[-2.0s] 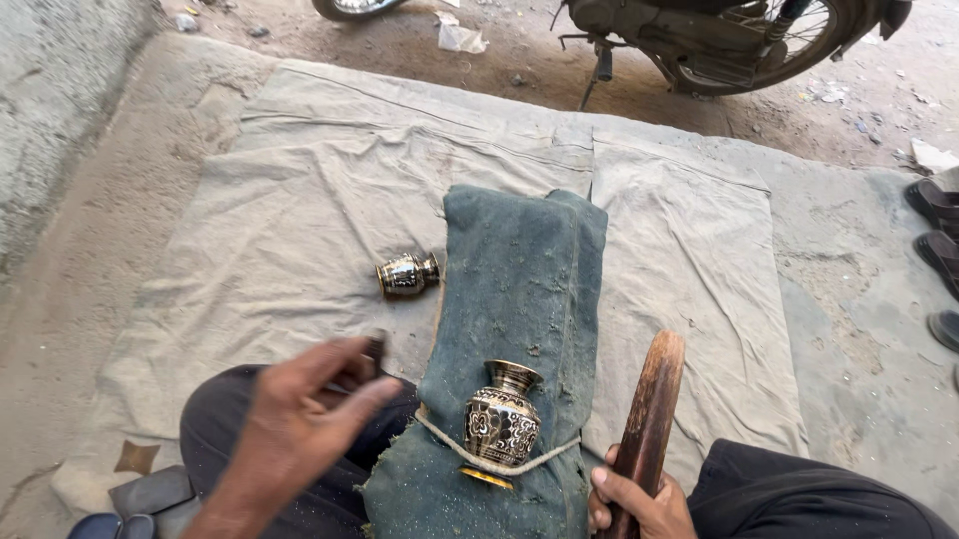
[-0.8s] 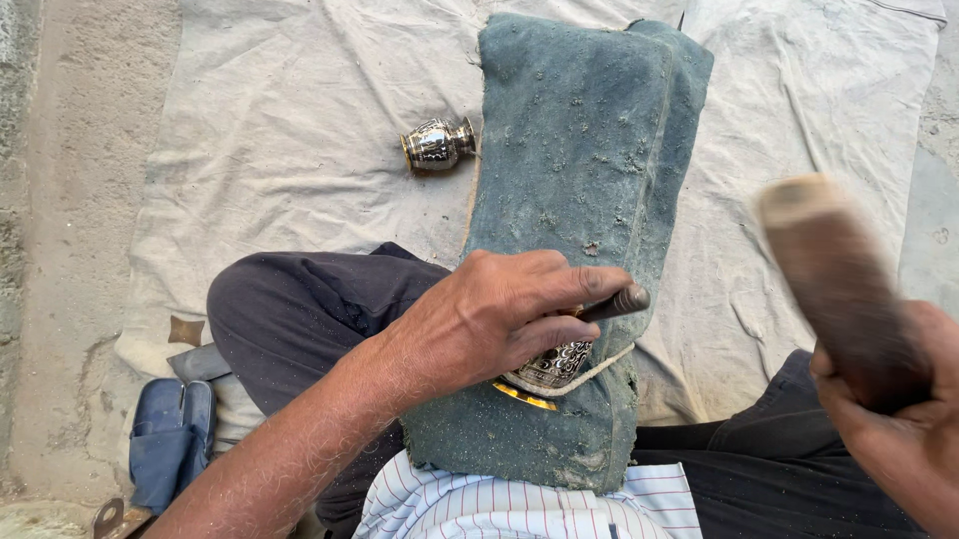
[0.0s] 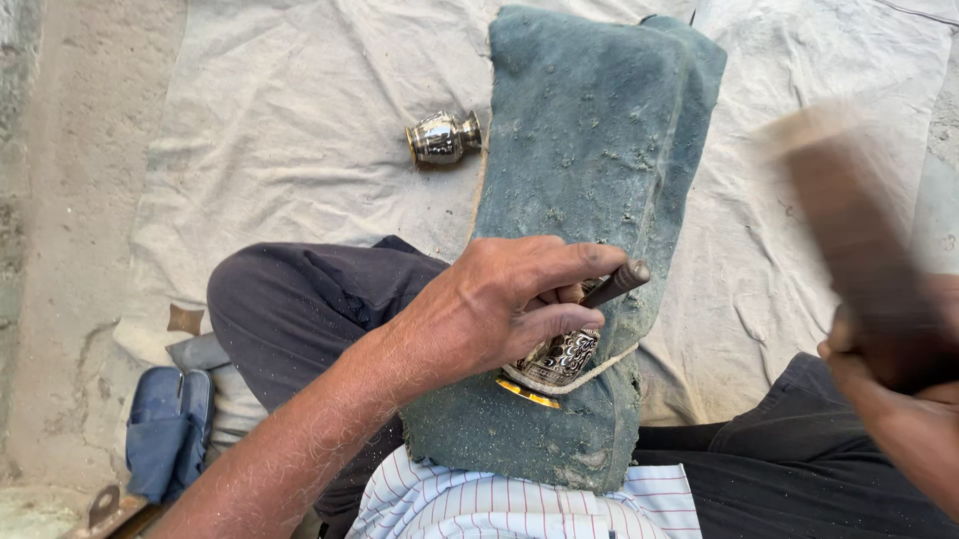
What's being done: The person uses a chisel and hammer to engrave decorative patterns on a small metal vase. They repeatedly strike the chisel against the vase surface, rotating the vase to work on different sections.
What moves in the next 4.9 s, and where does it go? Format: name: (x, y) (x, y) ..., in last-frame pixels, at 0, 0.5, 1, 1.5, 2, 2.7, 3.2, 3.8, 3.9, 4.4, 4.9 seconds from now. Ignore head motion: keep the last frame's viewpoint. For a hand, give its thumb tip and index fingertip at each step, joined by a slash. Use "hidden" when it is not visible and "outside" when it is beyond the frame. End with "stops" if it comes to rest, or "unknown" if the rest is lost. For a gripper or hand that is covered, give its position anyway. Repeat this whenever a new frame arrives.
dark metal chisel: (611, 286) (604, 285) (603, 282) (602, 286) (607, 291) (610, 291) (643, 371) (651, 378) (651, 379) (650, 367) (647, 359)
wooden mallet stick: (857, 262) (787, 289) (845, 259) (840, 256) (931, 328) (886, 268) (907, 396) (798, 488) (890, 506) (797, 463) (795, 455)
left hand: (592, 328)/(620, 260) (594, 327)/(615, 253) (588, 327)/(614, 255) (586, 328)/(611, 259) (595, 338)/(618, 274) (593, 338)/(617, 267) (604, 381)/(677, 348) (611, 397)/(686, 368) (606, 398)/(689, 368) (618, 387)/(682, 348) (608, 386)/(673, 339)
right hand: (853, 357)/(846, 300) (845, 355)/(838, 316) (848, 347)/(842, 307) (848, 348)/(844, 309) (852, 359)/(853, 321) (860, 393)/(869, 347) (810, 499)/(856, 430) (735, 536)/(783, 510) (731, 528)/(779, 513) (753, 526)/(793, 503) (771, 503)/(815, 485)

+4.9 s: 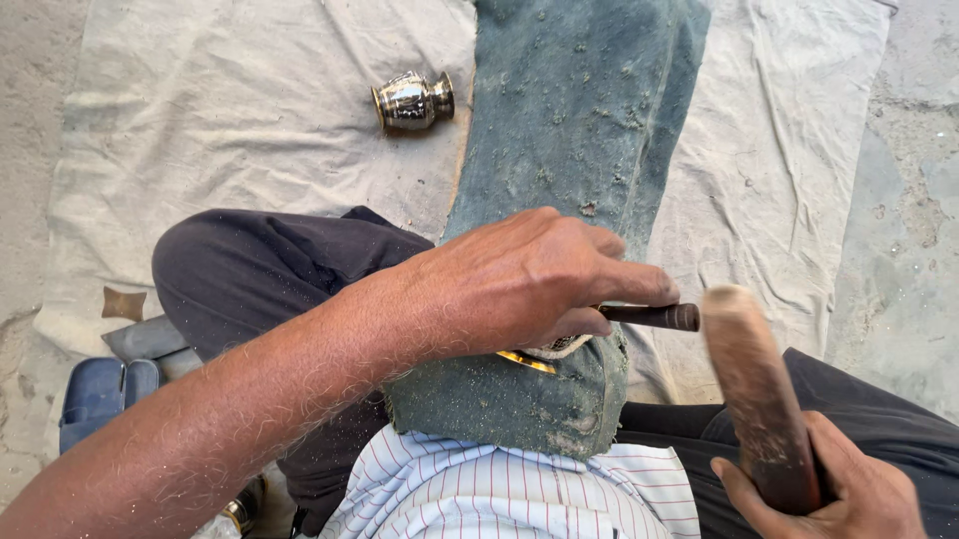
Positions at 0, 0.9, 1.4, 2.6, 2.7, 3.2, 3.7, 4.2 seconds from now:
dark metal chisel: (644, 316) (646, 304) (642, 301) (630, 306) (625, 292) (627, 312) (635, 305) (641, 284)
wooden mallet stick: (761, 407) (891, 390) (891, 378) (903, 428) (902, 468) (860, 351) (857, 404) (823, 345)
left hand: (604, 344)/(670, 294) (611, 329)/(677, 277) (613, 332)/(681, 274) (594, 337)/(645, 285) (604, 325)/(650, 264) (583, 316)/(637, 290) (607, 337)/(651, 289) (620, 328)/(653, 261)
right hand: (740, 453)/(779, 432) (768, 436)/(807, 432) (770, 434)/(808, 440) (771, 445)/(810, 437) (765, 433)/(810, 444) (759, 422)/(798, 399) (754, 426)/(790, 400) (716, 426)/(746, 395)

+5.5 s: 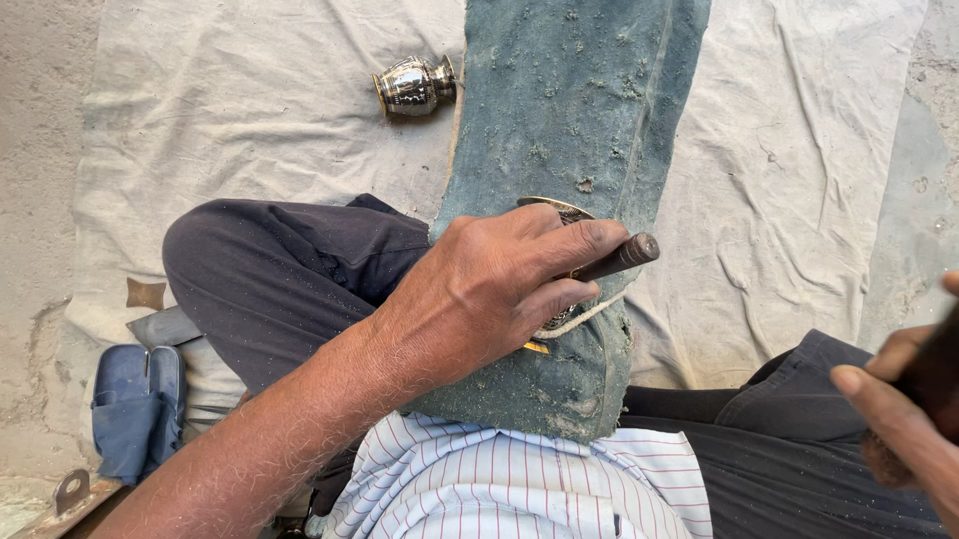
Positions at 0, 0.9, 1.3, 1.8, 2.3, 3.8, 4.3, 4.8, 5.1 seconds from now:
dark metal chisel: (611, 262) (619, 250) (613, 260) (612, 242) (626, 249) stops
wooden mallet stick: (929, 382) (912, 291) (807, 301) (926, 327) (914, 298) (873, 265) (804, 275) (828, 267) (912, 308)
left hand: (595, 305)/(622, 233) (596, 291)/(647, 218) (586, 296)/(633, 233) (590, 284)/(632, 222) (611, 288)/(669, 215) (601, 284)/(644, 212) (598, 281)/(643, 208) stops
right hand: (836, 375)/(864, 392) (827, 358)/(832, 344) (831, 353)/(851, 323) (849, 365)/(875, 331) (827, 376)/(839, 327) (823, 352)/(842, 313) (825, 346)/(841, 304) (850, 347)/(848, 302) (830, 339)/(852, 289)

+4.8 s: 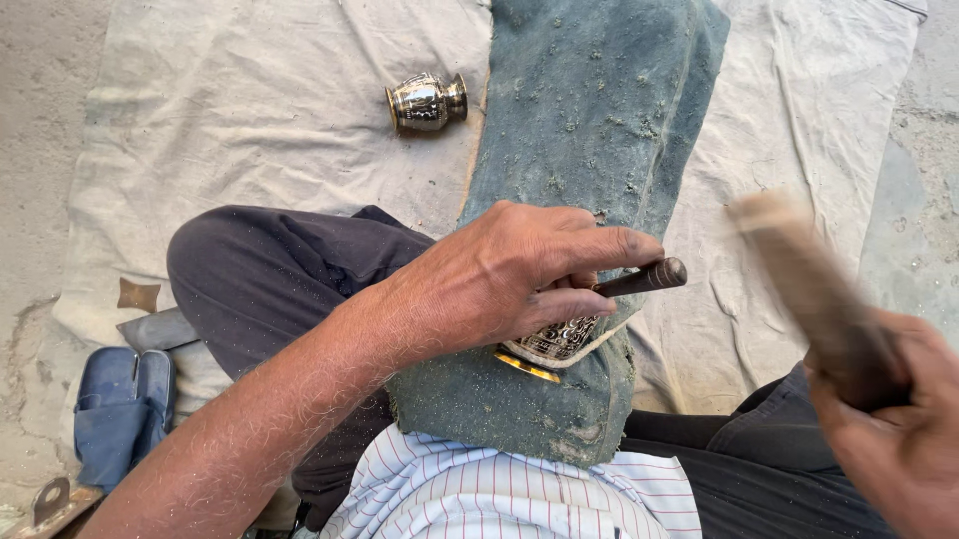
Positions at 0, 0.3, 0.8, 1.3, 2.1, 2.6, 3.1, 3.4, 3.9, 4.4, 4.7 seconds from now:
dark metal chisel: (637, 281) (637, 283) (636, 286) (509, 254) (555, 274) (631, 306) (636, 305) (597, 267) (631, 306) (643, 323) (646, 313)
wooden mallet stick: (821, 307) (899, 351) (893, 330) (682, 309) (650, 298) (784, 315) (750, 317) (792, 372) (831, 365) (840, 320) (730, 332)
engraved metal vase: (556, 325) (556, 325) (556, 325) (546, 304) (544, 316) stops
left hand: (606, 316)/(657, 247) (606, 315)/(656, 253) (609, 319)/(663, 254) (512, 292)/(518, 226) (558, 320)/(565, 261) (600, 336)/(642, 276) (607, 340)/(643, 290) (608, 302)/(638, 249) (609, 336)/(646, 279) (610, 345)/(654, 300) (617, 341)/(658, 302)
right hand: (839, 385)/(839, 342) (821, 376)/(843, 329) (820, 374)/(840, 329) (638, 403)/(631, 339) (624, 387)/(613, 323) (694, 385)/(718, 383) (706, 384)/(725, 370) (742, 365)/(763, 344) (768, 371)/(812, 333) (754, 380)/(782, 352) (751, 394)/(759, 356)

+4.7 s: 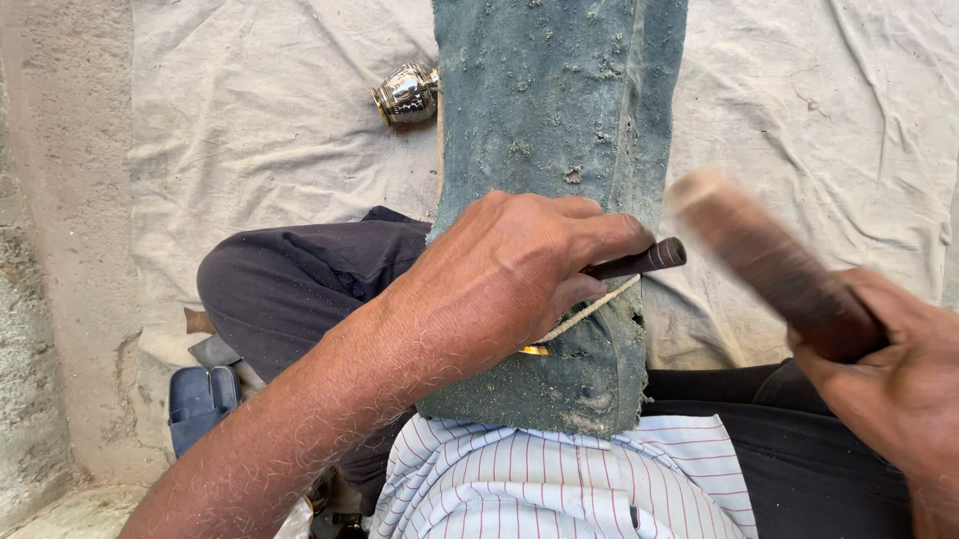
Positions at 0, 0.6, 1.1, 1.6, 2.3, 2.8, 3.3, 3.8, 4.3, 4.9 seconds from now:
dark metal chisel: (632, 262) (381, 197) (392, 216) (390, 215) (464, 242) (590, 187) (613, 223) (630, 238) (635, 249) (637, 260)
wooden mallet stick: (779, 269) (813, 434) (902, 438) (917, 332) (842, 312) outside outside outside outside outside
left hand: (606, 298)/(644, 248) (415, 227)/(392, 189) (412, 233)/(395, 219) (409, 228)/(390, 217) (486, 281)/(482, 239) (578, 245)/(601, 155) (595, 276)/(634, 184) (602, 287)/(657, 200) (596, 295)/(661, 216) (594, 304)/(663, 239)
right hand: (813, 337)/(818, 292) (662, 408)/(711, 395) (655, 390)/(702, 374) (641, 349)/(679, 332) (645, 351)/(686, 322) (810, 363)/(841, 312) outside outside outside outside

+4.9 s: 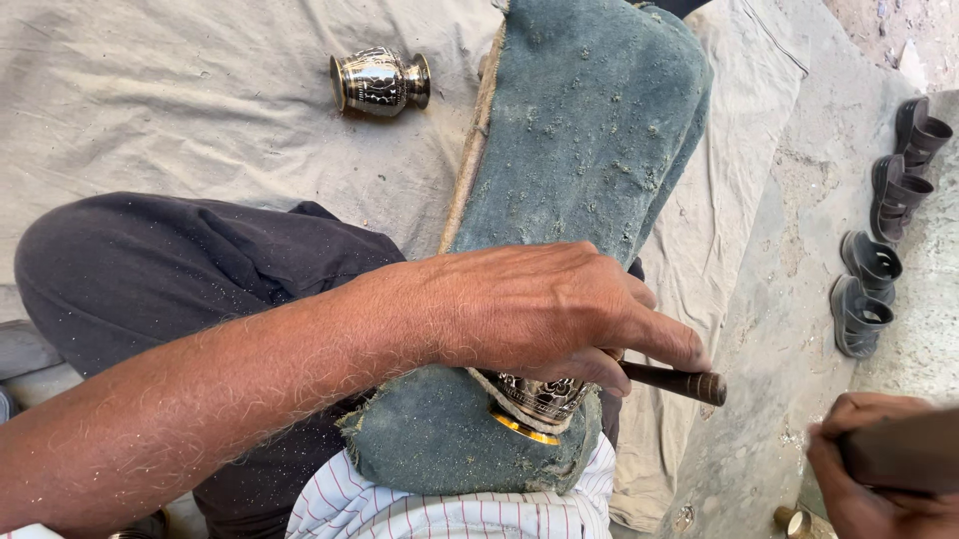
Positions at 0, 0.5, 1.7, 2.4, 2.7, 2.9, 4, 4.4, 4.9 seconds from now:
dark metal chisel: (667, 380) (665, 385) (664, 395) (582, 308) (544, 299) (541, 306) (553, 299) (560, 300) (563, 300)
wooden mallet stick: (904, 452) (814, 431) (836, 480) (690, 345) (785, 284) (713, 251) (651, 204) (657, 222) (707, 124)
left hand: (617, 407)/(696, 372) (618, 409)/(702, 379) (610, 413)/(697, 388) (593, 351)/(593, 288) (572, 335)/(551, 304) (570, 336)/(549, 299) (575, 334)/(563, 279) (578, 332)/(568, 274) (579, 333)/(572, 277)
right hand: (812, 423)/(833, 430) (813, 433)/(833, 424) (762, 434)/(777, 438) (614, 418)/(627, 384) (700, 376)/(716, 341) (767, 296)/(787, 255) (738, 261)/(730, 225) (740, 257)/(733, 226) (727, 261)/(723, 239)

